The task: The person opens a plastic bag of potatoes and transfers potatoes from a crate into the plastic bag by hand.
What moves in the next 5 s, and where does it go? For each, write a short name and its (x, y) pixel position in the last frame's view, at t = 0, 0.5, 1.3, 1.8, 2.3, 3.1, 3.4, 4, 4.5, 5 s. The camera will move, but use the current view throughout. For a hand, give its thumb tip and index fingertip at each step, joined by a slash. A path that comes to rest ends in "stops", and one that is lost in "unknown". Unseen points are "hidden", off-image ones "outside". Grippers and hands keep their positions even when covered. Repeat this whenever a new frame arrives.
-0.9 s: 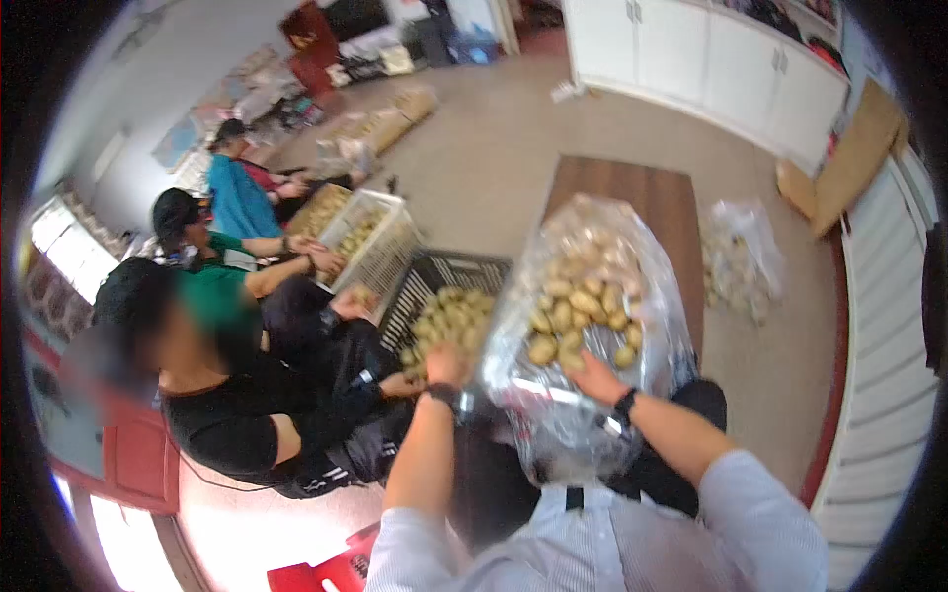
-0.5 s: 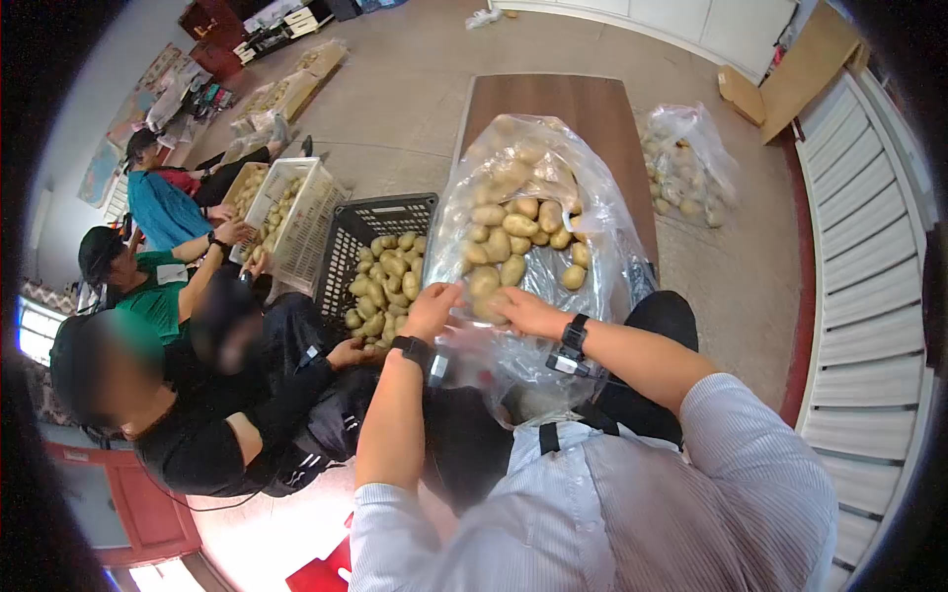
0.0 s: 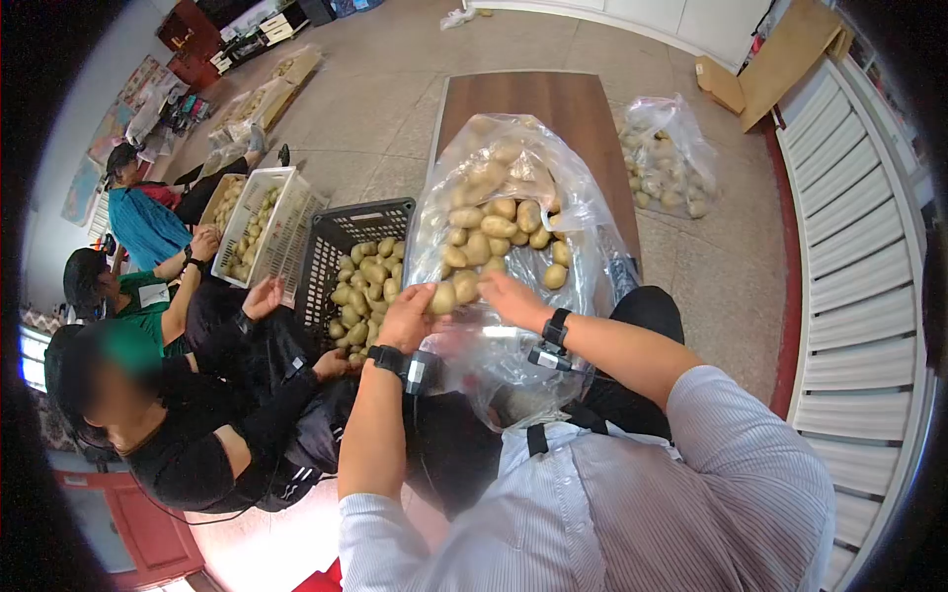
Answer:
large yellow potato: (441, 297) (391, 295) (376, 308) (376, 310) (372, 316) (377, 313) (377, 313) (373, 316) (365, 316) hidden
oval yellow potato: hidden hidden hidden hidden hidden (548, 236) (540, 256) (523, 276) (518, 276) (471, 295)
left hand: (429, 280)/(437, 285) (374, 284)/(383, 284) (363, 298)/(367, 299) (363, 300)/(368, 300) (375, 320)/(367, 317) (371, 308)/(369, 302) (367, 302)/(371, 302) (363, 309)/(365, 306) (358, 306)/(356, 304) (423, 283)/(427, 286)
right hand: (479, 286)/(481, 279) (549, 228)/(559, 212) (568, 222)/(576, 198) (546, 258)/(556, 251) (559, 224)/(567, 230) (546, 249)/(564, 237) (536, 269)/(551, 234) (528, 286)/(526, 258) (526, 286)/(519, 261) (469, 275)/(473, 295)

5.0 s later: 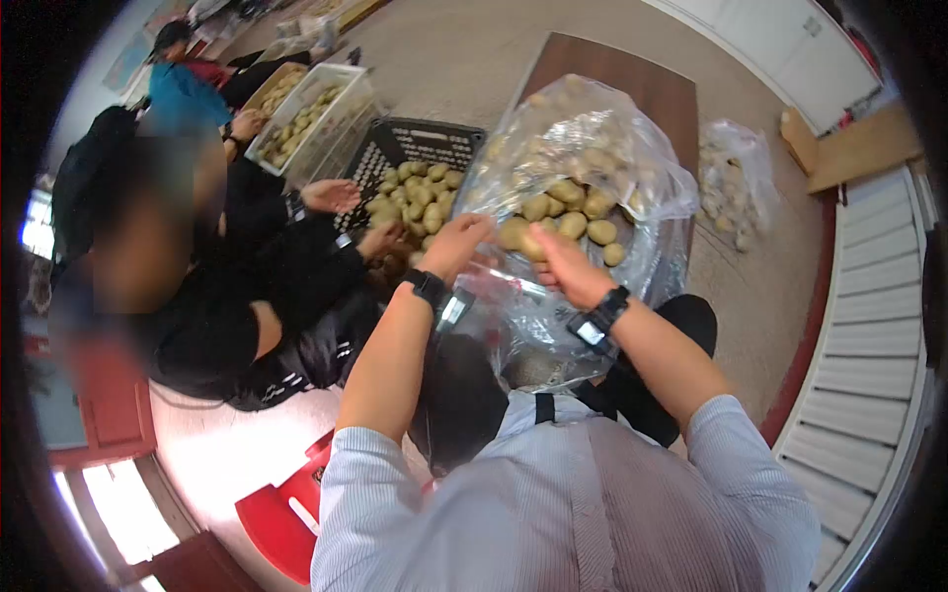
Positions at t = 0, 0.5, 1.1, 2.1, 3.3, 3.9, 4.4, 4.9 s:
oval yellow potato: (533, 244) (478, 232) (418, 234) hidden hidden hidden hidden hidden
small round yellow potato: hidden hidden (576, 272) (532, 267) hidden hidden hidden hidden
small yellow potato: hidden hidden hidden (607, 273) hidden (472, 241) hidden hidden
left hand: (489, 216)/(488, 220) (470, 212)/(476, 217) (408, 219)/(413, 220) (502, 232)/(503, 241) (423, 230)/(421, 231) (472, 217)/(478, 225) (442, 224)/(420, 218) (505, 267)/(470, 273)
right hand: (538, 223)/(534, 244) (559, 268)/(564, 255) (575, 275)/(571, 258) (511, 248)/(509, 262) (557, 264)/(560, 256) (503, 245)/(506, 246) (553, 309)/(582, 290) (562, 325)/(579, 326)

